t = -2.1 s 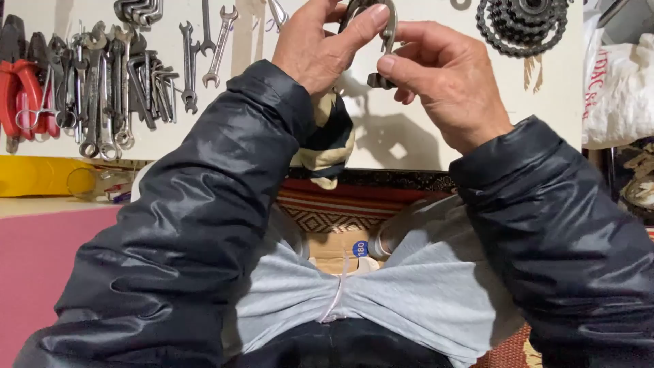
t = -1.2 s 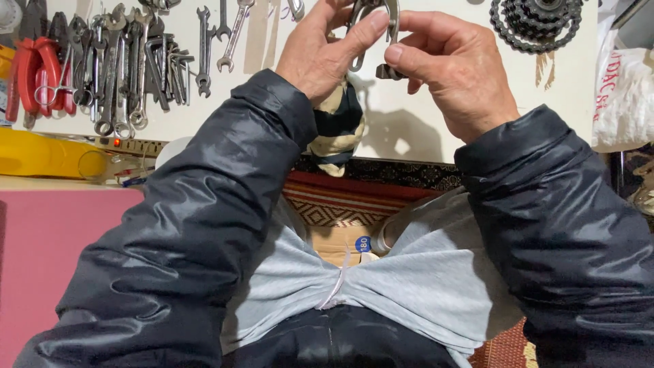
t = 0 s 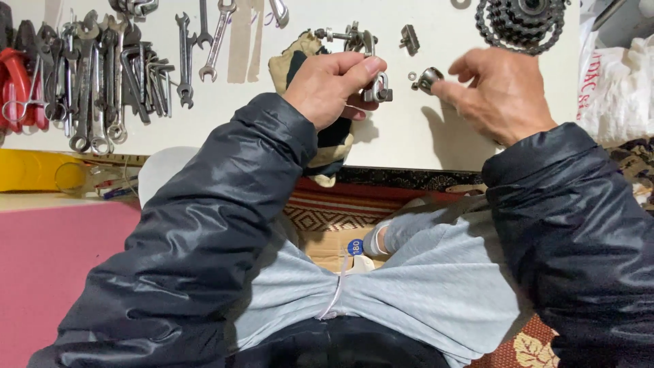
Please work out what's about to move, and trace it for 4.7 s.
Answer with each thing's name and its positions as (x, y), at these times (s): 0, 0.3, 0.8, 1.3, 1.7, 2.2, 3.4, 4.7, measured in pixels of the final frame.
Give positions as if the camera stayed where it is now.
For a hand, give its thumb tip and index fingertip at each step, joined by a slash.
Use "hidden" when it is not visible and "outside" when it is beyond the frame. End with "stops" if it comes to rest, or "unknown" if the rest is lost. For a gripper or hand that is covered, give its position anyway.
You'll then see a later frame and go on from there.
silver bicycle brake caliper: (365, 53) (370, 51) (375, 67) (376, 64) (369, 55) (351, 52) stops
dark dumbbell socket wrench: (450, 99) (450, 100) (462, 106) (439, 123) (434, 129) (421, 131) (393, 151) (410, 149)
black and beige striped cloth: (317, 112) (317, 112) (317, 112) (317, 112) (317, 112) (317, 112) (317, 112) (359, 120)
left hand: (375, 67)/(383, 74) (377, 62)/(387, 69) (358, 38)/(389, 83) (371, 52)/(383, 83) (382, 52)/(389, 81) (383, 64)/(385, 71) (387, 67)/(385, 75) (376, 90)/(360, 75)
right hand: (440, 85)/(456, 74) (444, 92)/(445, 67) (444, 87)/(440, 54) (408, 98)/(405, 74) (401, 105)/(398, 84) (396, 113)/(401, 101) (378, 119)/(399, 100) (392, 114)/(402, 106)

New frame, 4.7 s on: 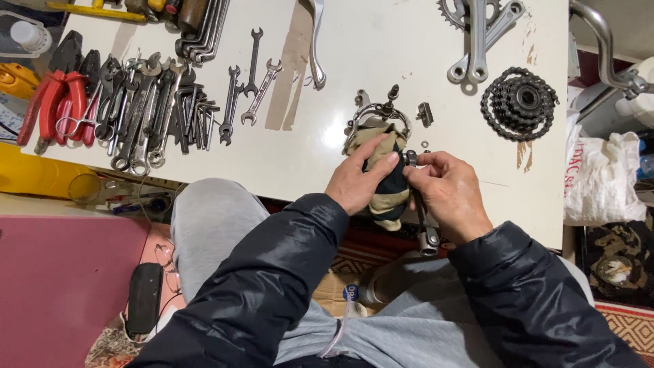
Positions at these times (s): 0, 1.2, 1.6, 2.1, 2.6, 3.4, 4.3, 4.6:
silver bicycle brake caliper: (380, 114) (386, 115) (377, 110) (363, 103) (374, 113) stops
dark dumbbell socket wrench: (420, 204) (391, 207) (391, 194) (408, 178) (444, 162) (476, 167) (484, 175) (484, 175)
black and beige striped cloth: (386, 179) (380, 166) (372, 156) (367, 171) (340, 143) (260, 128) stops
left hand: (399, 152)/(383, 134) (402, 137)/(379, 152) (397, 131)/(380, 148) (382, 108)/(375, 121) (350, 127)/(332, 134) (364, 147)/(350, 133) (384, 148)/(380, 142) (384, 148)/(382, 143)
right hand: (408, 172)/(416, 165) (391, 189)/(380, 188) (389, 186)/(396, 161) (396, 173)/(392, 145) (432, 161)/(436, 126) (472, 169)/(473, 131) (394, 154)/(388, 163) (392, 164)/(393, 161)

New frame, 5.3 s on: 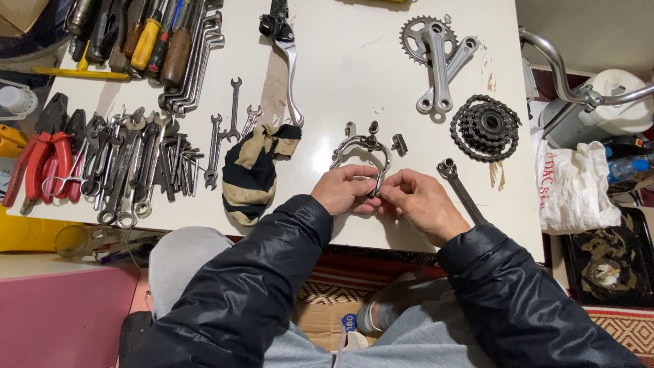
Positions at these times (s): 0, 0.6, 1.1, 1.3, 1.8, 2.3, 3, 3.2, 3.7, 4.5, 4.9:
small brake pad: hidden hidden hidden hidden hidden hidden hidden hidden (366, 172) (381, 183) (401, 198)
small metal nut: hidden hidden hidden hidden hidden (381, 194) (380, 197) (381, 196) (413, 180) stops
left hand: (373, 181)/(373, 173) (374, 182)/(374, 173) (373, 182)/(373, 174) (373, 182)/(372, 174) (374, 183)/(374, 173) (374, 183)/(374, 173) (373, 186)/(373, 177) (371, 185)/(371, 177) (366, 177)/(366, 167) (380, 192)/(372, 175) (346, 152)/(335, 139)
right hand: (383, 190)/(382, 193) (386, 181)/(382, 193) (385, 186)/(382, 192) (384, 185)/(385, 188) (383, 183)/(384, 187) (385, 195)/(387, 186) (382, 199)/(382, 197) (388, 198)/(386, 196) (418, 182)/(418, 179) (384, 203)/(382, 175) (401, 207)/(400, 185)

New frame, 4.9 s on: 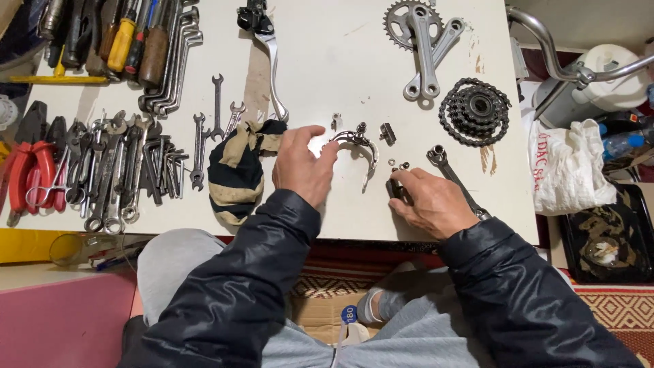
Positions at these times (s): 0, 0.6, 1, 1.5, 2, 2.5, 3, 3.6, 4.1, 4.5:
silver bicycle brake caliper: (355, 142) (361, 142) (360, 144) (356, 153) (351, 148) (351, 150) (359, 153) (361, 151) (344, 192) (262, 139)
left hand: (335, 145)/(323, 133) (343, 162)/(329, 159) (349, 162)/(342, 164) (341, 145)/(348, 159) (337, 137)/(343, 129) (360, 155)/(353, 132) (357, 154)/(354, 134) (352, 151)/(350, 136) (353, 169)/(359, 149) (262, 114)/(276, 106)
right hand: (394, 199)/(393, 177) (376, 179)/(389, 171) (386, 172)/(394, 157) (389, 169)/(390, 158) (377, 171)/(382, 158) (355, 170)/(361, 154) (355, 184)/(358, 152) (370, 173)/(365, 149) (365, 182)/(351, 160) (329, 173)/(326, 149)

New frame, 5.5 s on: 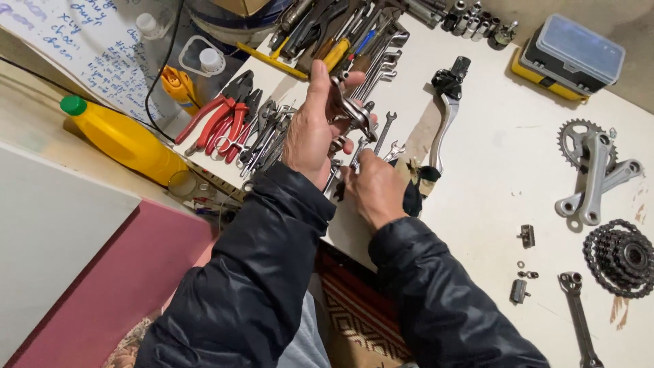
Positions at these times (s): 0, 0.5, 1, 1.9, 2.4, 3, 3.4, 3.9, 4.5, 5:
silver bicycle brake caliper: (349, 110) (369, 122) (404, 133) (495, 212) (493, 234) (504, 251) (497, 254) (449, 173) (415, 187) (456, 228)
small open-end wrench: (333, 176) (365, 176) (407, 176) (581, 258) (545, 243) (550, 249) (551, 268) (576, 241) (497, 236) (509, 241)
left hand: (313, 68)/(364, 80) (362, 74)/(384, 89) (390, 72)/(422, 80) (510, 185)/(522, 170) (519, 217)/(533, 206) (521, 241)/(535, 228) (512, 256)/(523, 255) (455, 157)/(461, 137) (429, 139)/(444, 155) (478, 181)/(480, 212)
right hand: (349, 169)/(363, 168) (335, 173)/(358, 166) (400, 179)/(401, 173) (574, 262)/(572, 244) (555, 247)/(560, 214) (564, 241)/(540, 217) (559, 254)/(534, 239) (557, 239)/(564, 225) (501, 257)/(494, 237) (515, 248)/(489, 235)

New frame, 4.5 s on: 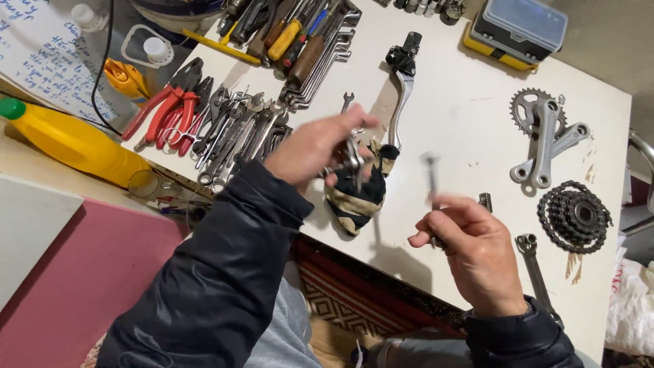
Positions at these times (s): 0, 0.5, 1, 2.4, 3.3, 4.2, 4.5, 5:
silver bicycle brake caliper: (350, 158) (394, 196) (390, 215) (298, 102) (294, 104) (299, 103) (299, 102) (306, 103)
small open-end wrench: (433, 199) (444, 203) (450, 212) (398, 184) (370, 194) (391, 205) stops
left hand: (356, 107)/(379, 125) (408, 146)/(417, 178) (416, 166)/(413, 205) (248, 57)/(290, 62) (252, 62)/(282, 65) (255, 61)/(293, 61) (257, 61)/(298, 65) (267, 61)/(307, 66)
right hand: (437, 219)/(431, 200) (448, 209)/(426, 199) (451, 221)/(439, 204) (399, 187)/(405, 172) (359, 182)/(361, 179) (296, 161)/(311, 153) (307, 155)/(314, 143) (310, 152)/(317, 138)

